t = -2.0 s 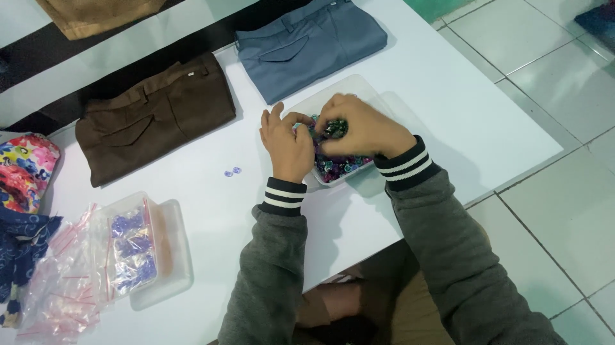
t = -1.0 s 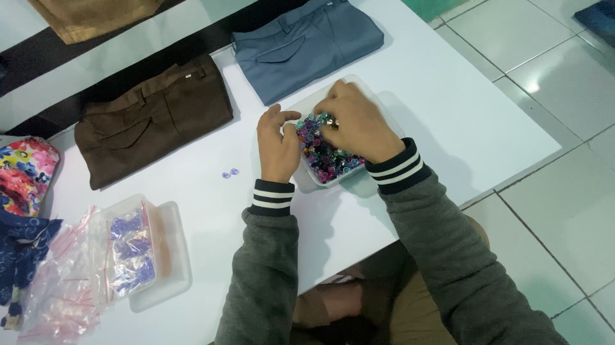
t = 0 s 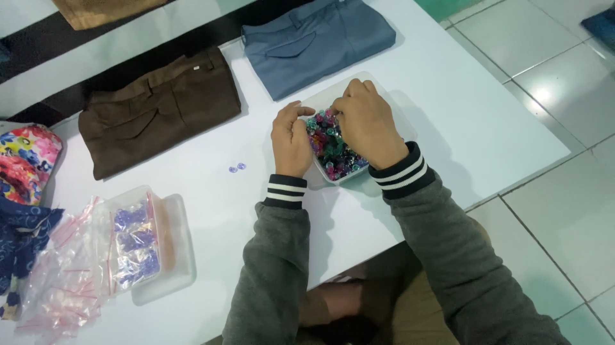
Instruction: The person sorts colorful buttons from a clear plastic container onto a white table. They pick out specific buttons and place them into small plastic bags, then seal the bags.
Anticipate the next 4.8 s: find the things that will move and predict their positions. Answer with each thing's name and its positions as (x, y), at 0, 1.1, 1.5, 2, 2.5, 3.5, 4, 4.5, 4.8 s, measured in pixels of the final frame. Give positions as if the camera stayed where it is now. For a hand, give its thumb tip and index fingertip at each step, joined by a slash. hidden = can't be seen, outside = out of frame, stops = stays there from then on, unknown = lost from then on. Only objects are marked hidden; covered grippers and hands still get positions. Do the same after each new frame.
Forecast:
left hand: (297, 121)/(314, 110) (300, 124)/(310, 107) (303, 123)/(314, 108) (304, 122)/(314, 112) (303, 121)/(312, 112) (322, 114)/(320, 110) stops
right hand: (342, 116)/(335, 114) (342, 113)/(333, 111) (349, 100)/(336, 90) (345, 112)/(339, 113) (333, 116)/(327, 115) (345, 131)/(343, 119) (344, 131)/(339, 115) (346, 107)/(343, 98) (350, 112)/(341, 100)

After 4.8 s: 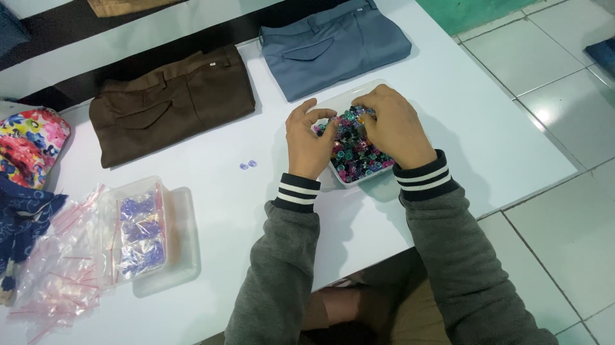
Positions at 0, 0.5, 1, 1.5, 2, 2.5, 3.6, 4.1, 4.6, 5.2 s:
small translucent purple button: (335, 118) (336, 120) (334, 121) (337, 114) (320, 113) (239, 173) (244, 169) (251, 173) stops
small translucent purple button: hidden hidden hidden (350, 105) (346, 99) hidden (255, 166) stops
left hand: (336, 120)/(336, 115) (334, 122)/(335, 117) (330, 122)/(335, 116) (335, 118)/(336, 109) (322, 115)/(322, 108) (241, 179)/(242, 171) (245, 174)/(243, 162) (241, 179)/(237, 161) (264, 195)/(260, 191) (352, 193)/(367, 187)
right hand: (365, 117)/(357, 105) (357, 136)/(348, 124) (346, 147)/(339, 140) (353, 108)/(347, 101) (350, 100)/(344, 98) (303, 148)/(295, 146) (259, 170)/(253, 156) (261, 171)/(255, 151) (280, 188)/(280, 178) (348, 251)/(351, 243)

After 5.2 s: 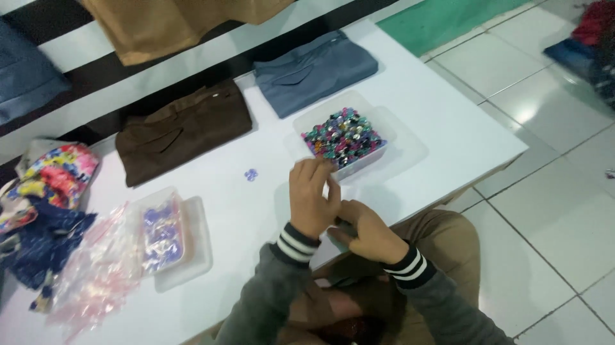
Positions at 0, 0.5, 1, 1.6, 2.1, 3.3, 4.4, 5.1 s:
left hand: (328, 177)/(338, 170) (334, 143)/(336, 141) (308, 128)/(326, 121) (299, 130)/(316, 119) (299, 132)/(316, 118) (300, 132)/(313, 118) (302, 133)/(315, 121) (293, 129)/(307, 112)
right hand: (330, 228)/(333, 222) (324, 218)/(324, 214) (334, 201)/(330, 191) (331, 134)/(329, 127) (329, 100)/(328, 116) (322, 131)/(320, 125) (332, 117)/(330, 110) (329, 130)/(322, 124)

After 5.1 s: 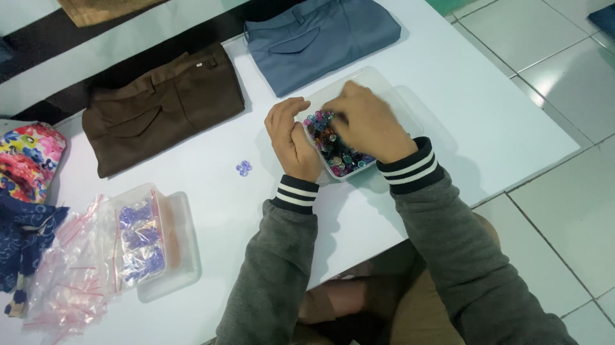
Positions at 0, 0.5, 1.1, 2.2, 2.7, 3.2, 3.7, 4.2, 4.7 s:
left hand: (294, 120)/(311, 99) (295, 118)/(315, 106) (296, 119)/(317, 107) (320, 109)/(320, 114) (320, 112)/(320, 112) (318, 115)/(320, 111) (319, 111)/(320, 104) (328, 113)/(325, 101) (323, 112)/(324, 100)
right hand: (336, 119)/(328, 111) (345, 103)/(341, 107) (343, 111)/(341, 110) (345, 111)/(335, 101) (348, 118)/(342, 114) (341, 127)/(335, 120) (330, 110)/(321, 99) (332, 105)/(328, 103) (339, 101)/(333, 101)

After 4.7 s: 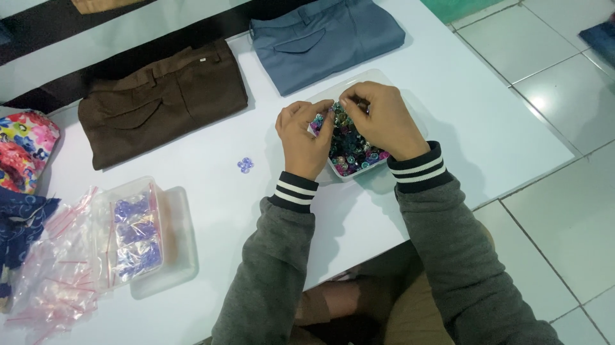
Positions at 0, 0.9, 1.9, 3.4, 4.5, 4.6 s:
small translucent purple button: (332, 107) (306, 122) (241, 169) (249, 175) stops
small translucent purple button: (341, 100) (341, 89) (247, 166) (256, 171) stops
left hand: (331, 112)/(332, 101) (309, 123)/(306, 114) (241, 176)/(237, 168) (239, 182)/(232, 171) (381, 256)/(386, 229) (384, 234)/(391, 218)
right hand: (348, 103)/(341, 102) (340, 93)/(339, 86) (248, 171)/(244, 165) (271, 172)/(268, 165) (386, 237)/(393, 194) (386, 232)/(402, 191)

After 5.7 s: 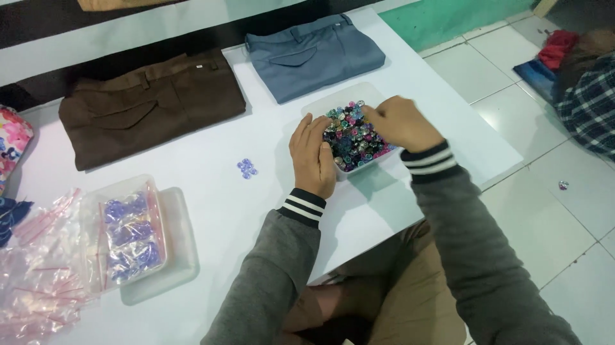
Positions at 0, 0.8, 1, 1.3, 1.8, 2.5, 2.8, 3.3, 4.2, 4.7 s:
right hand: (369, 105)/(382, 132) (353, 110)/(349, 106) (336, 152)/(333, 133) (369, 132)/(363, 123) (356, 137)/(349, 133) (359, 98)/(367, 104) (342, 145)/(335, 133) (354, 117)/(350, 108) (352, 112)/(350, 112) (354, 101)/(352, 128)

